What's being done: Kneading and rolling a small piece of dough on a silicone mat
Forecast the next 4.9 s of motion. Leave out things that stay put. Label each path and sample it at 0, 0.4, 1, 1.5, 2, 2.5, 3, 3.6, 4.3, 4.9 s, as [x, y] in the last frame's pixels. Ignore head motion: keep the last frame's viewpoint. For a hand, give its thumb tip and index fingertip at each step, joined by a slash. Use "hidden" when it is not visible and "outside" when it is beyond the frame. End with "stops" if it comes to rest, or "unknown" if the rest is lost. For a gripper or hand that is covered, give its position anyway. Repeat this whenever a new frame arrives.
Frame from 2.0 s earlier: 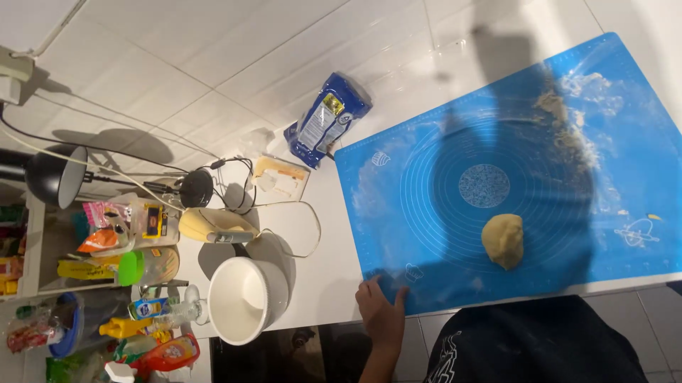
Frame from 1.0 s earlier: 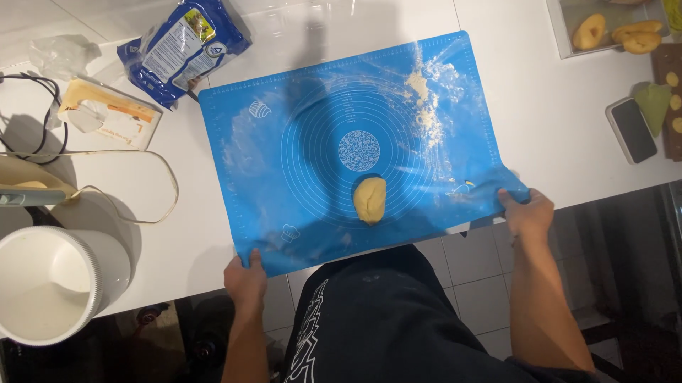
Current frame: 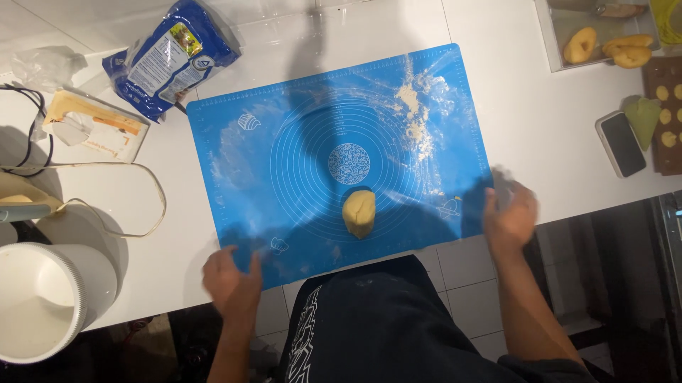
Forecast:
piece of yellow dough: [359, 213] [358, 209] [477, 189] [564, 162] [546, 150] [350, 168] [350, 170] [350, 170] [341, 185] [334, 196]
left hand: [259, 253]/[241, 248] [332, 237]/[316, 203] [398, 212]/[388, 174] [458, 204]/[453, 168] [476, 154]/[449, 119] [354, 226]/[347, 215] [313, 224]/[309, 216] [273, 206]/[272, 198] [271, 209]/[270, 201] [289, 176]/[292, 167]
right hand: [487, 193]/[505, 183] [349, 229]/[348, 192] [495, 194]/[477, 176] [593, 158]/[563, 144] [563, 156]/[564, 127] [374, 197]/[354, 167] [398, 125]/[413, 85] [433, 148]/[437, 157] [308, 184]/[316, 151] [305, 186]/[310, 147]

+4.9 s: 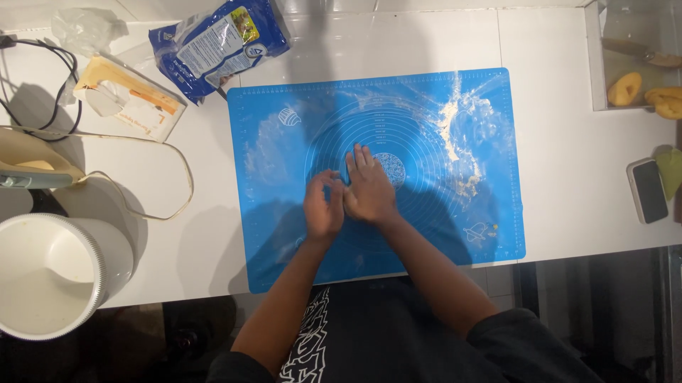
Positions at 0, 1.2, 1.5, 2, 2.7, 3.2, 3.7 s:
piece of yellow dough: [362, 202] [380, 196] [368, 208] [363, 161] [420, 194] [364, 204] [375, 164]
left hand: [332, 180]/[335, 171] [373, 199]/[364, 171] [358, 202]/[336, 174] [312, 200]/[310, 177] [338, 201]/[344, 193] [325, 198]/[333, 191] [295, 196]/[305, 183]
right hand: [340, 190]/[351, 152] [418, 211]/[405, 210] [354, 187]/[359, 153] [345, 116]/[370, 86] [415, 183]/[418, 183] [336, 203]/[361, 167] [312, 145]/[331, 100]

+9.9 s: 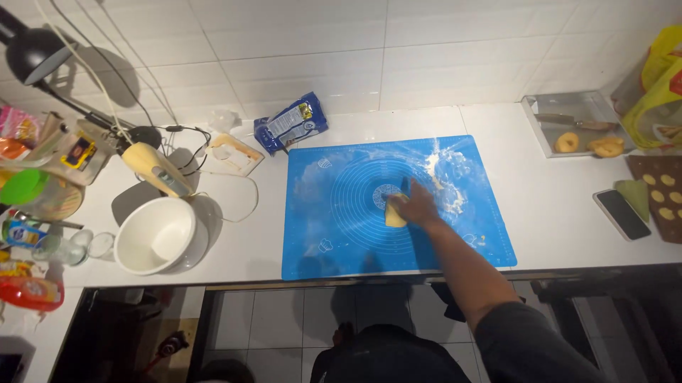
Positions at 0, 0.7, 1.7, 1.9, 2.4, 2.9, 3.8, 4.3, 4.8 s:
piece of yellow dough: [395, 213] [415, 196] [431, 136] [384, 180] [368, 194] [385, 200] [377, 198] [384, 208] [384, 200]
right hand: [385, 198]/[407, 181] [391, 212]/[409, 193] [419, 151]/[422, 141] [413, 189]/[419, 181] [351, 207]/[357, 178] [377, 195]/[382, 187] [374, 193]/[381, 183] [395, 205]/[391, 196] [399, 185]/[399, 193]

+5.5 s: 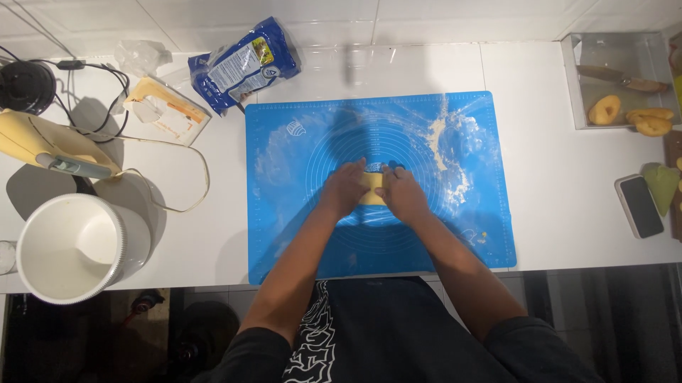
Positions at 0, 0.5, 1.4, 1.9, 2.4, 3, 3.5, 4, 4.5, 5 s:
piece of yellow dough: [372, 188] [381, 196] [385, 189] [384, 192] [381, 201] [388, 202] [376, 205] [386, 216] [390, 194] [367, 201]
left hand: [364, 188]/[362, 162] [344, 182]/[358, 178] [344, 167]/[354, 181] [348, 184]/[328, 174] [372, 198]/[365, 193] [351, 182]/[359, 188] [348, 186]/[346, 171] [382, 219]/[369, 204] [379, 220]/[366, 195] [380, 175]/[379, 171]
right hand: [378, 192]/[385, 170] [398, 194]/[401, 189] [429, 159]/[422, 167] [437, 181]/[452, 167] [386, 203]/[397, 195] [433, 190]/[427, 190] [407, 187]/[416, 180] [395, 200]/[393, 196] [395, 172]/[396, 172] [376, 182]/[374, 169]

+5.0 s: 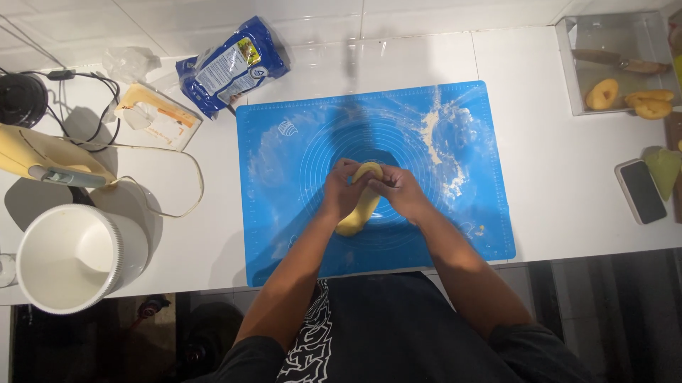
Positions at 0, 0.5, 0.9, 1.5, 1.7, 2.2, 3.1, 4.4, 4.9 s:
piece of yellow dough: [361, 200] [365, 197] [367, 199] [369, 194] [369, 193] [370, 192] [353, 213] [378, 205] [360, 164]
left hand: [373, 174]/[372, 169] [359, 170]/[362, 174] [356, 174]/[354, 167] [356, 163]/[355, 166] [352, 165]/[351, 169] [347, 165]/[349, 170] [320, 241]/[328, 216] [333, 208]/[323, 182] [335, 217]/[335, 205]
right hand: [368, 182]/[365, 168] [386, 169]/[384, 174] [386, 176]/[389, 178] [390, 175]/[392, 175] [397, 169]/[393, 174] [406, 166]/[402, 174] [370, 245]/[370, 213] [333, 196]/[343, 161] [377, 119]/[380, 100]

